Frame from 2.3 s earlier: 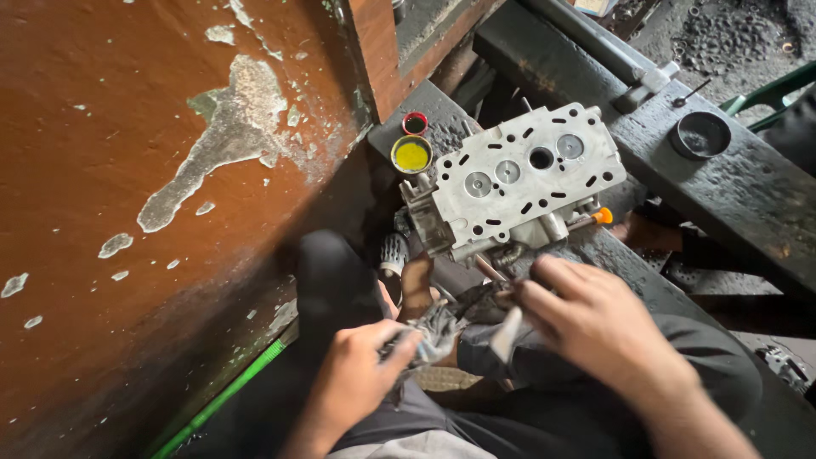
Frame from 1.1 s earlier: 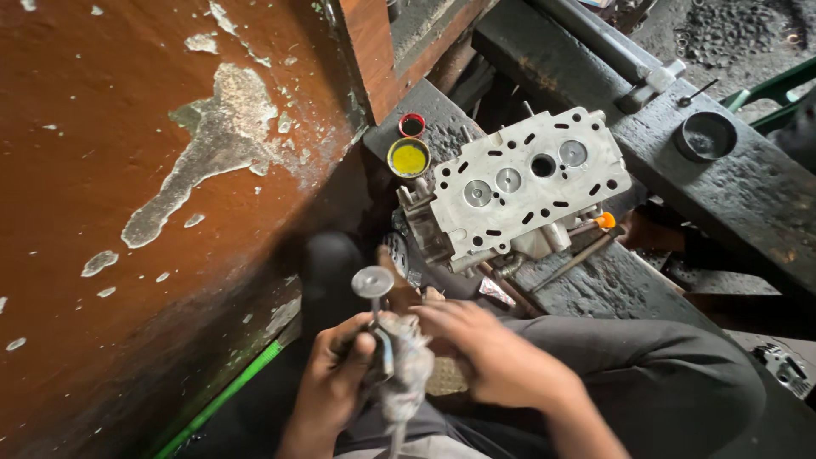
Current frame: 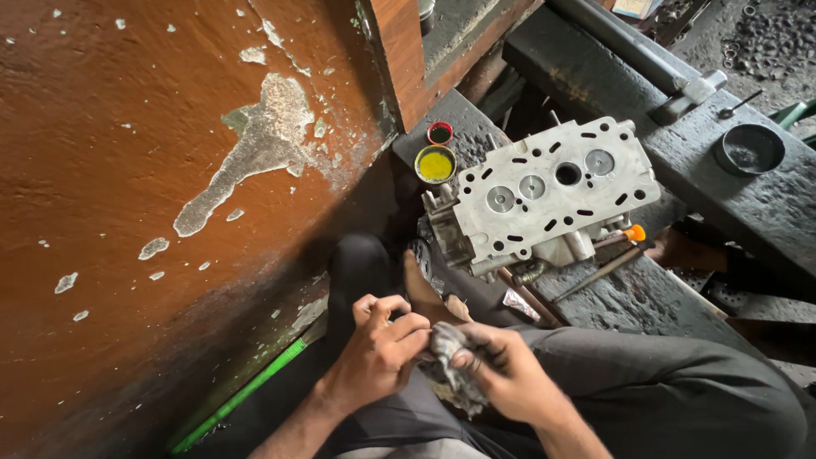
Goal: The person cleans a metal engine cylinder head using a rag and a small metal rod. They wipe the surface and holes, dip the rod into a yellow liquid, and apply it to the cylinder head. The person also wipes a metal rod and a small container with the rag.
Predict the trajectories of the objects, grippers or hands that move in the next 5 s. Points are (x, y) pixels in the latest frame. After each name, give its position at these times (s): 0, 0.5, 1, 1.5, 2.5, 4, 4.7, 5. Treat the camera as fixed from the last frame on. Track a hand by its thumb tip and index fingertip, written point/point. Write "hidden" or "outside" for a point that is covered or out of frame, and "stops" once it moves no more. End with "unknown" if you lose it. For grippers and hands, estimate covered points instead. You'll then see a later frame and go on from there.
dirty grey rag: (453, 367) (467, 362) (481, 379) (496, 378) (486, 397) (463, 413) outside outside
metal engine valve: (414, 325) (434, 326) (462, 326) (491, 327) (508, 336) (483, 358) (381, 455) outside
left hand: (415, 349)/(425, 340) (391, 294)/(399, 323) (473, 322)/(479, 325) (509, 343)/(488, 325) (493, 340)/(507, 326) (457, 363)/(493, 353) outside outside
right hand: (454, 356)/(441, 343) (515, 366)/(491, 342) (493, 363)/(487, 334) (502, 361)/(479, 313) (495, 370)/(488, 324) (477, 380)/(464, 333) outside/(405, 408) outside/(401, 391)

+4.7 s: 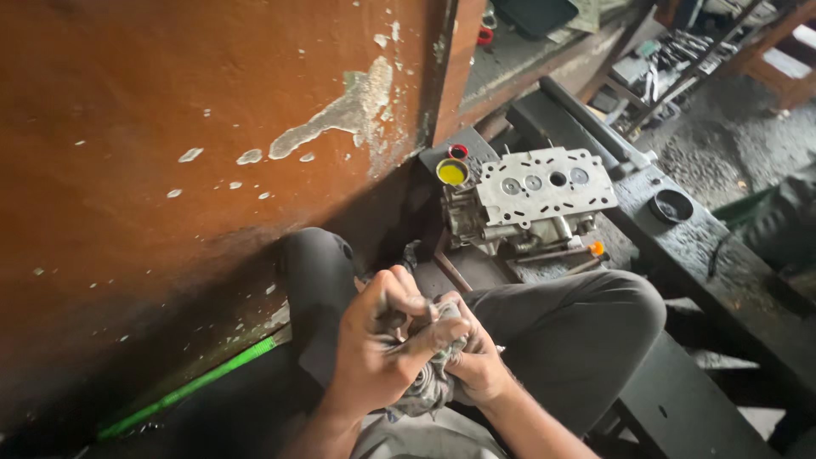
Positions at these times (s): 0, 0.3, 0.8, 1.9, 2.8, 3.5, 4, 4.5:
dirty grey rag: (431, 376) (429, 391) (479, 347) (491, 273) (508, 284) (536, 219) (606, 190) (585, 171)
metal engine valve: (433, 319) (445, 325) (476, 285) (498, 230) (510, 147) (501, 155) stops
left hand: (455, 328)/(414, 317) (436, 328)/(452, 308) (518, 284)/(489, 265) (527, 211)/(502, 194) (503, 139)/(522, 134) (502, 168)/(498, 151) (501, 214)/(465, 157) (510, 229)/(467, 167)
right hand: (439, 352)/(438, 310) (456, 363)/(434, 298) (506, 321)/(495, 282) (502, 256)/(494, 237) (528, 284)/(518, 261) (563, 264)/(547, 248) (597, 167)/(591, 188) (570, 165)/(567, 175)

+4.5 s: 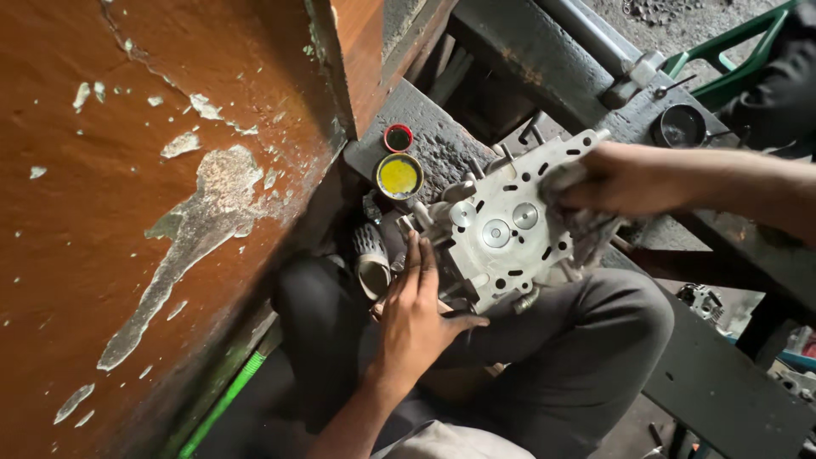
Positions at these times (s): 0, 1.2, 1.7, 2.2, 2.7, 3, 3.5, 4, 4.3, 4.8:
dirty grey rag: (581, 210) (574, 221) (564, 413) (481, 432) (474, 409) (467, 399) (457, 381) (445, 392) (459, 390) (404, 390)
left hand: (488, 325)/(421, 237) (487, 324)/(424, 239) (458, 351)/(435, 316) (434, 431)/(433, 409) (420, 416)/(436, 377) (394, 418)/(404, 361) (383, 408)/(390, 352) (402, 412)/(410, 371) (402, 420)/(412, 379) (379, 347)/(380, 336)
right hand: (561, 207)/(556, 208) (556, 191)/(569, 203) (637, 385)/(554, 357) (517, 405)/(451, 392) (493, 411)/(460, 387) (484, 398)/(458, 380) (479, 412)/(468, 401) (498, 413)/(478, 379) (484, 401)/(470, 366) outside

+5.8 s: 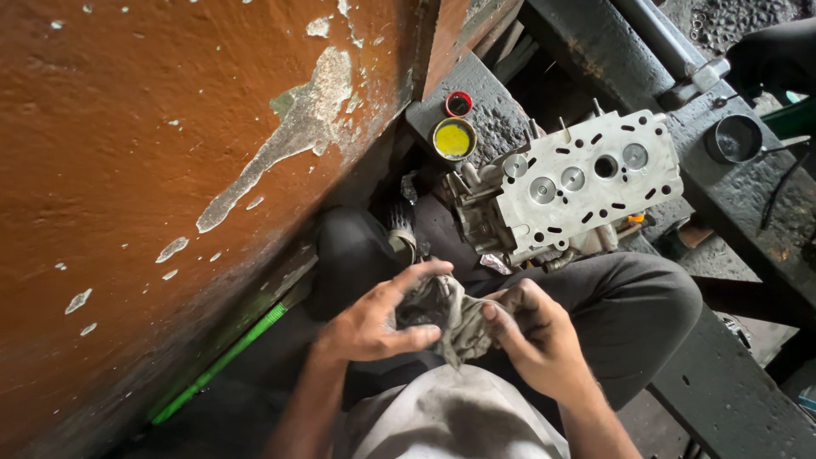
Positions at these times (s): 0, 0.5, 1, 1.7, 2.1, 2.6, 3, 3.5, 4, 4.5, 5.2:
dirty grey rag: (456, 319) (461, 306) (473, 294) (444, 321) (492, 316) (660, 309) (620, 199) (613, 166) (645, 205) (611, 169) (632, 116)
left hand: (431, 334)/(448, 272) (409, 296)/(390, 293) (428, 297)/(435, 250) (426, 247)/(425, 237) (477, 262)/(460, 240) (555, 303)/(556, 284) (516, 260)/(487, 226) (509, 269)/(494, 242) (498, 275)/(491, 240) (500, 271)/(490, 237) (512, 274)/(496, 235)
right hand: (492, 313)/(496, 320) (512, 297)/(516, 296) (518, 297)/(519, 288) (445, 350)/(443, 313) (538, 326)/(500, 304) (672, 245)/(650, 229) (653, 193)/(613, 151) (643, 176)/(630, 169) (636, 152)/(627, 182) (640, 182)/(606, 156) (647, 163)/(633, 158)

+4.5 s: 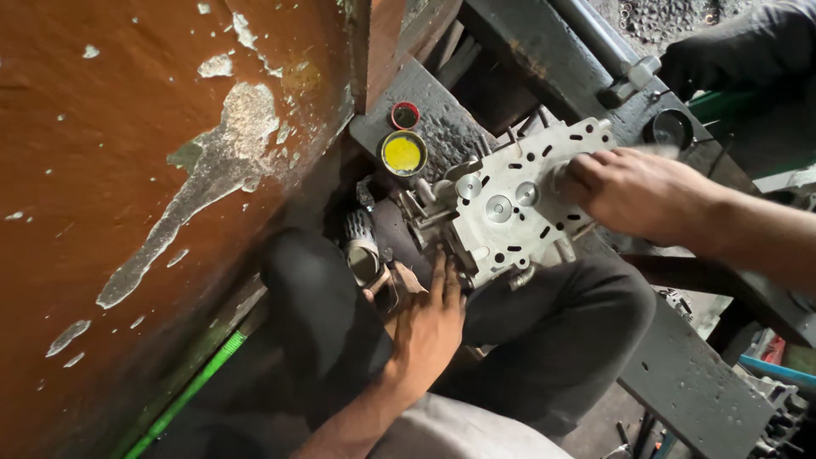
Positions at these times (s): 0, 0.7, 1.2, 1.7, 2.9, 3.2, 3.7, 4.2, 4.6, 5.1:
dirty grey rag: (564, 185) (582, 124) (573, 127) (598, 331) (467, 371) (443, 377) (442, 390) (444, 375) (435, 395) (443, 386)
left hand: (459, 300)/(446, 264) (472, 301)/(452, 261) (469, 314)/(452, 267) (446, 323)/(423, 281) (422, 372)/(423, 335) (422, 350)/(420, 341) (439, 390)/(455, 348) (445, 379)/(452, 320) (461, 366)/(457, 327) (464, 396)/(470, 340)
right hand: (593, 197)/(558, 171) (599, 175)/(586, 167) (598, 186)/(580, 180) (612, 276)/(577, 288) (531, 368)/(538, 376) outside/(491, 446) (478, 403)/(459, 373) (494, 361)/(501, 359) (461, 400)/(444, 395) (477, 387)/(455, 339)

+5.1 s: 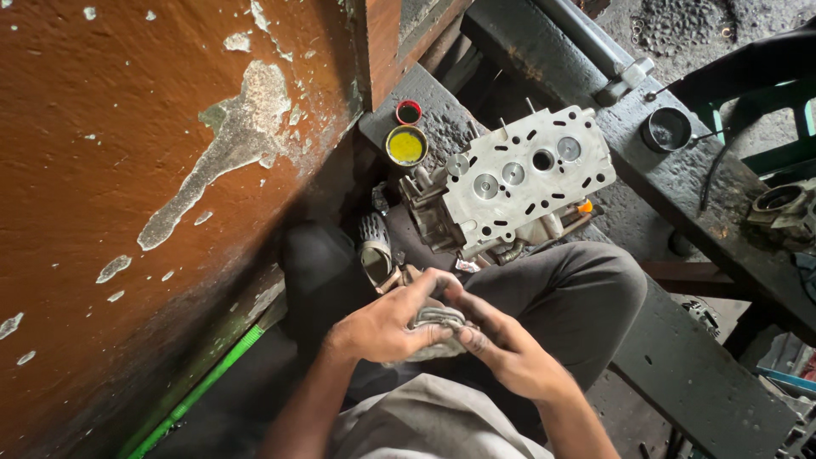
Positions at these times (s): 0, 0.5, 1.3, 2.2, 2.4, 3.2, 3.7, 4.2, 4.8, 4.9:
dirty grey rag: (433, 331) (468, 329) (546, 165) (556, 155) (569, 99) (571, 174) (533, 166) (575, 177) (569, 219) (577, 257)
left hand: (451, 337)/(458, 290) (462, 336)/(457, 312) (436, 257)/(422, 240) (437, 256)/(437, 237) (433, 251)/(434, 233) (437, 251)/(436, 235) (436, 256)/(435, 236) (438, 254)/(435, 234) (433, 249)/(425, 228) (435, 252)/(421, 230)
right hand: (464, 332)/(447, 296) (517, 316)/(494, 317) (567, 181)/(553, 168) (561, 156)/(550, 162) (581, 152)/(593, 140) (553, 145)/(557, 161) (552, 186)/(535, 149) (553, 161)/(556, 170) (575, 186)/(559, 199) (590, 225)/(569, 229)

